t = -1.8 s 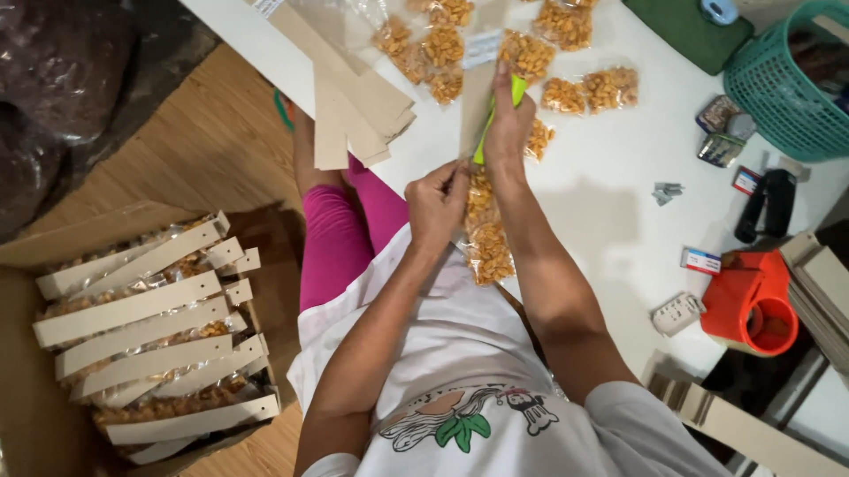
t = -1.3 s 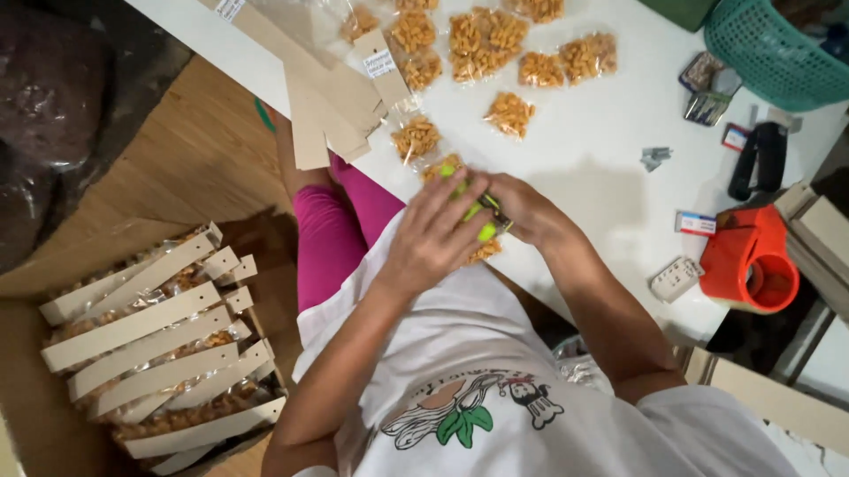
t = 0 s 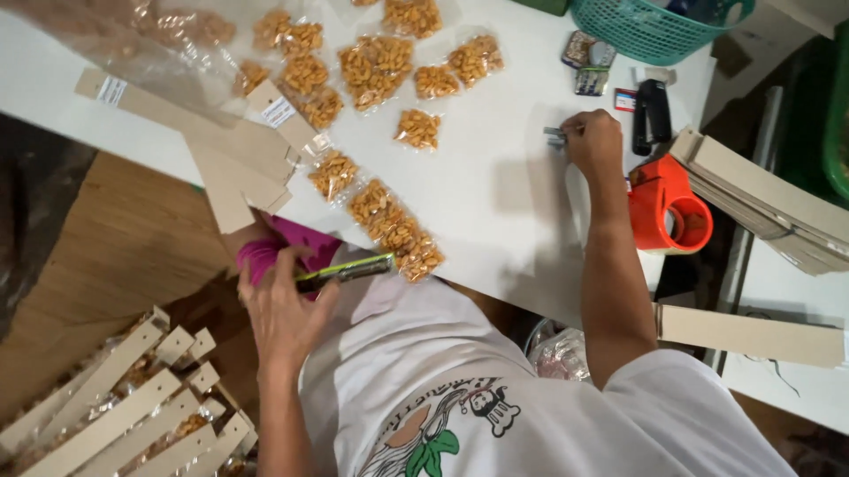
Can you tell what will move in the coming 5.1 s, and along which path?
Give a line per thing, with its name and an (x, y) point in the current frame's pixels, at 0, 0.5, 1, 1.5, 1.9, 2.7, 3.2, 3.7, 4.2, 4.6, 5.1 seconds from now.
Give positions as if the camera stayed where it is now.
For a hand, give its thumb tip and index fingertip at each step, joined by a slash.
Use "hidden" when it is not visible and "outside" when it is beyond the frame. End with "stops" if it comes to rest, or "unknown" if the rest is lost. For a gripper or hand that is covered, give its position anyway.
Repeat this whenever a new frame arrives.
lime green stapler: (345, 272) (332, 237) (331, 222) (348, 222) (423, 171) (421, 82) (421, 157) (422, 142) (392, 131) (437, 96) (427, 125)
labelled cardboard strip with snack packets: (340, 182) (340, 182) (340, 182) (340, 182) (343, 182) (361, 177) (379, 169) (377, 164) (390, 172) (359, 181) (364, 181)
small strip of staples: (554, 133) (472, 155) (387, 214) hidden hidden hidden hidden hidden hidden hidden hidden
small clear snack packet: (333, 174) (333, 174) (333, 174) (333, 174) (333, 174) (375, 88) (389, 203) (386, 202) (389, 206) (373, 203) (378, 210)
small clear snack packet: (418, 129) (418, 129) (418, 129) (418, 129) (418, 129) (418, 129) (418, 129) (418, 127) (418, 126) (418, 125) (384, 169)
left hand: (338, 284)/(311, 257) (372, 232)/(328, 216) (366, 216)/(326, 193) (391, 219)/(363, 204) (401, 243)/(391, 212) (330, 163)/(331, 171) (359, 192)/(364, 180) (365, 182)/(371, 180) (371, 191)/(380, 199) (346, 191)/(352, 192) (337, 187)/(340, 178)
right hand: (571, 128)/(564, 127) (480, 162)/(468, 152) (395, 226)/(386, 204) (367, 193)/(383, 229) (396, 154)/(416, 151) (398, 86)/(404, 84) (396, 169)/(398, 161) (399, 129)/(405, 138) (371, 85)/(361, 102) (421, 106)/(437, 96) (391, 141)/(393, 128)

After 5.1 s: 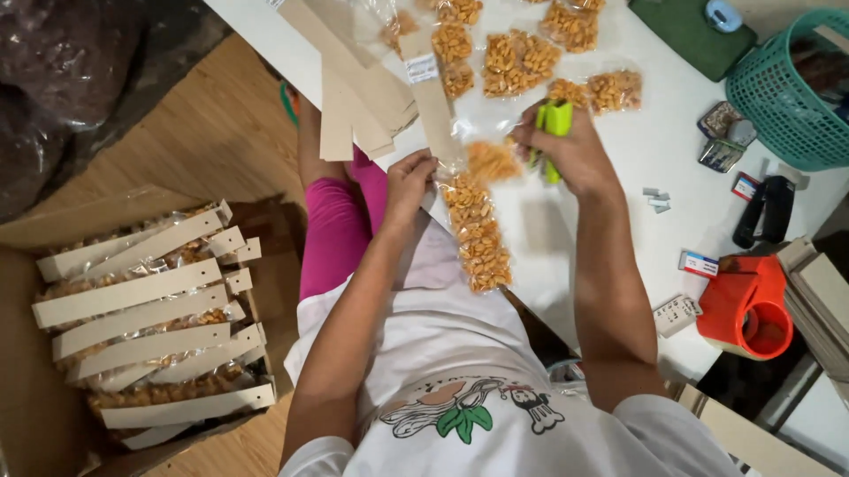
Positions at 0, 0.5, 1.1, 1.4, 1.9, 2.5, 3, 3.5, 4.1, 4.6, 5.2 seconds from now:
lime green stapler: (553, 135) (515, 150) (522, 111) (564, 79) (560, 139) (544, 110) (514, 107) (636, 97) (513, 115) (549, 95) (500, 103)
labelled cardboard strip with snack packets: (454, 166) (464, 163) (494, 163) (464, 171) (460, 178) (478, 178) (490, 185) (461, 192) (479, 194) (486, 191) (482, 206)
small clear snack packet: (491, 160) (468, 181) (492, 182) (471, 183) (463, 189) hidden hidden hidden hidden hidden hidden
small clear snack packet: (568, 93) (568, 93) (568, 93) (545, 120) (515, 157) (479, 173) (489, 180) (457, 177) hidden hidden hidden
small clear snack packet: (617, 90) (617, 90) (617, 90) (617, 90) (617, 90) (617, 90) (617, 90) (623, 89) (484, 171) stops
small clear snack packet: hidden hidden hidden hidden hidden hidden hidden (588, 101) (588, 101) (588, 101) (526, 118)
left hand: (434, 161)/(438, 154) (448, 154)/(453, 156) (478, 159)/(484, 158) (451, 156)/(454, 163) (438, 157)/(442, 149) (459, 149)/(466, 150) (471, 156)/(478, 161) (432, 152)/(437, 152) (448, 154)/(456, 140) (466, 137)/(468, 151) (460, 145)/(468, 154)
right hand: (512, 137)/(518, 126) (485, 147)/(490, 145) (535, 60)/(547, 72) (546, 71)/(556, 83) (525, 154)/(534, 138) (539, 82)/(524, 96) (523, 56)/(498, 70) (620, 96)/(631, 107) (479, 135)/(488, 121) (545, 55)/(523, 78) (506, 51)/(495, 80)

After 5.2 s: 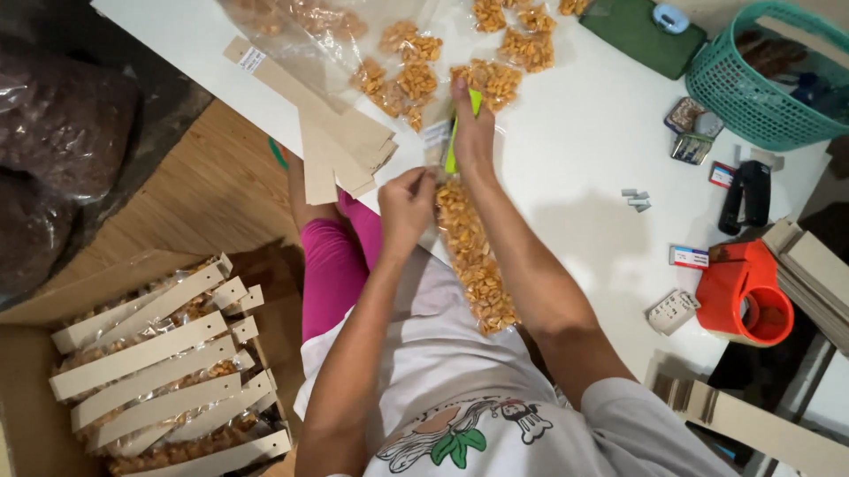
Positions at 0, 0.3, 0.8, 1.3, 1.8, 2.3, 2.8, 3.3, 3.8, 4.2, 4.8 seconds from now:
lime green stapler: (462, 130) (513, 119) (465, 144) (468, 148) (465, 120) (481, 132) (556, 193) (549, 192) (428, 100) (412, 96) (496, 144)
labelled cardboard strip with snack packets: (462, 228) (450, 226) (455, 227) (454, 227) (464, 230) (457, 235) (115, 414) (182, 443) stops
labelled cardboard strip with snack packets: hidden hidden hidden hidden hidden hidden hidden hidden (295, 95) (299, 120) (328, 106)
small clear snack packet: (452, 201) (433, 202) hidden hidden hidden hidden hidden hidden hidden hidden hidden
small clear snack packet: (499, 136) (474, 147) (433, 181) (433, 185) (451, 187) (448, 202) hidden hidden hidden hidden hidden
left hand: (431, 173)/(440, 181) (402, 173)/(405, 172) (402, 174)/(411, 161) (408, 164)/(416, 164) (430, 160)/(437, 183) (406, 184)/(406, 206) (81, 463)/(101, 446) (356, 178)/(332, 158) (336, 134)/(327, 144) (326, 168)/(315, 164) (373, 176)/(373, 177)
right hand: (459, 83)/(454, 110) (492, 136)/(505, 131) (435, 153)/(441, 145) (433, 155)/(442, 151) (460, 68)/(447, 104) (482, 84)/(478, 84) (553, 154)/(545, 176) (545, 153)/(537, 176) (424, 105)/(428, 93) (398, 102)/(400, 81) (474, 155)/(497, 149)

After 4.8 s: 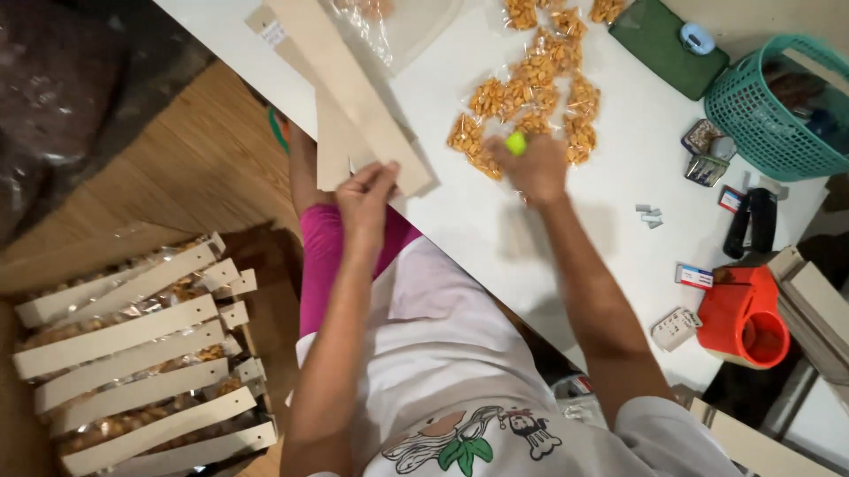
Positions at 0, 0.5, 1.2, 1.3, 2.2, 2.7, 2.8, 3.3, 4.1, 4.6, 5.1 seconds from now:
lime green stapler: (516, 144) (512, 157) (513, 150) (530, 122) (551, 160) (501, 175) (502, 174) (543, 148) (542, 148) (526, 163) (515, 157)
labelled cardboard strip with snack packets: (352, 86) (409, 61) (421, 68) (431, 70) (415, 98) (407, 94) (414, 87) (449, 92) (430, 110) stops
small clear snack packet: hidden (472, 211) (464, 195) (461, 192) (443, 208) hidden hidden hidden hidden hidden hidden
small clear snack packet: hidden hidden hidden hidden (531, 188) (455, 199) (455, 196) (473, 203) (467, 228) hidden hidden
left hand: (392, 164)/(391, 166) (419, 138)/(418, 133) (445, 166)/(444, 163) (447, 169)/(449, 168) (429, 186)/(425, 179) (429, 181)/(431, 171) (430, 178)/(435, 169) (454, 178)/(458, 177) (443, 201)/(440, 187) (440, 185)/(443, 173) (446, 182)/(452, 184)
right hand: (493, 153)/(515, 149) (480, 176)/(479, 163) (475, 148)/(484, 133) (509, 98)/(511, 99) (528, 166)/(543, 158) (466, 186)/(479, 180) (465, 185)/(479, 178) (535, 110)/(521, 123) (536, 154)/(543, 132) (490, 179)/(494, 161) (498, 148)/(492, 139)

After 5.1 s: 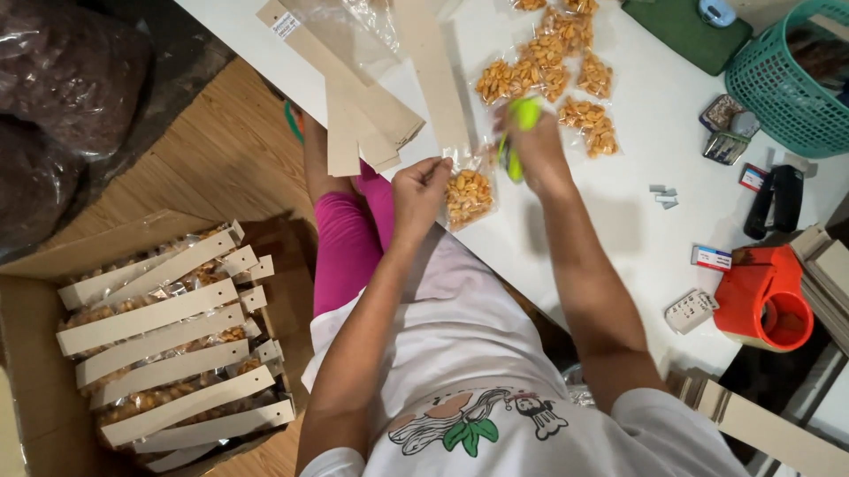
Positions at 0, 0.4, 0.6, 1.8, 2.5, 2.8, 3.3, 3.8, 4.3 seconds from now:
lime green stapler: (517, 135) (506, 122) (496, 127) (493, 147) (503, 125) (560, 144) (548, 143) (505, 136) (498, 117)
labelled cardboard strip with snack packets: (436, 86) (488, 92) (472, 93) (418, 99) (482, 104) (442, 123) (445, 122) (449, 119) (474, 125)
small clear snack packet: hidden hidden hidden (453, 183) (479, 197) (465, 196) hidden hidden hidden
small clear snack packet: (600, 136) (600, 136) (600, 136) (600, 136) (600, 136) (601, 136) (499, 191) (468, 182) (485, 188)
left hand: (449, 163)/(455, 165) (469, 169)/(469, 187) (460, 172)/(467, 178) (430, 156)/(438, 156) (469, 163)/(470, 178) (446, 164)/(449, 166) (444, 163)/(446, 155) (454, 154)/(458, 156) (465, 162)/(477, 161)
right hand: (499, 126)/(494, 118) (510, 67)/(493, 98) (493, 81)/(486, 103) (469, 150)/(469, 148) (511, 71)/(489, 80) (564, 155)/(571, 128) (513, 158)/(514, 145) (480, 127)/(481, 123) (499, 61)/(491, 98)

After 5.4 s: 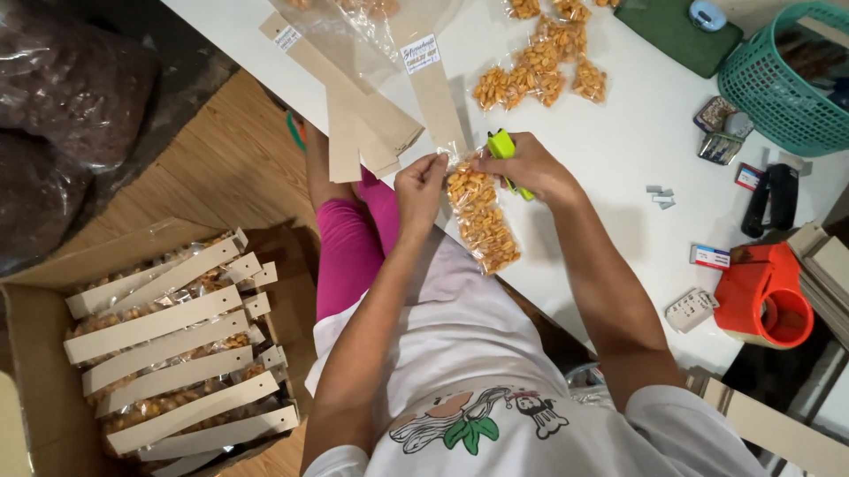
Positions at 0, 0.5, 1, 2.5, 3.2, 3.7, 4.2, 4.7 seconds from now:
lime green stapler: (507, 159) (507, 116) (535, 64) (498, 113) (538, 106) (554, 137) (515, 132) (514, 106)
labelled cardboard strip with snack packets: (450, 143) (482, 139) (454, 160) (486, 165) (461, 184) (467, 181) (480, 179) (500, 178)
small clear snack packet: (470, 183) (487, 186) (469, 183) hidden hidden hidden hidden hidden
small clear snack packet: hidden hidden (496, 86) (484, 182) (458, 185) hidden hidden hidden
small clear snack packet: hidden hidden hidden hidden (504, 123) (501, 178) (479, 171) (497, 176)
left hand: (447, 155)/(452, 157) (472, 156)/(481, 165) (445, 159)/(444, 183) (466, 158)/(473, 182) (434, 162)/(437, 161) (442, 161)/(440, 152) (459, 150)/(465, 151) (481, 152)/(488, 151)
right hand: (474, 165)/(482, 162) (515, 59)/(505, 79) (514, 71)/(537, 70) (501, 57)/(480, 84) (513, 126)/(545, 103) (514, 157)/(513, 138) (489, 132)/(491, 119) (516, 52)/(504, 86)

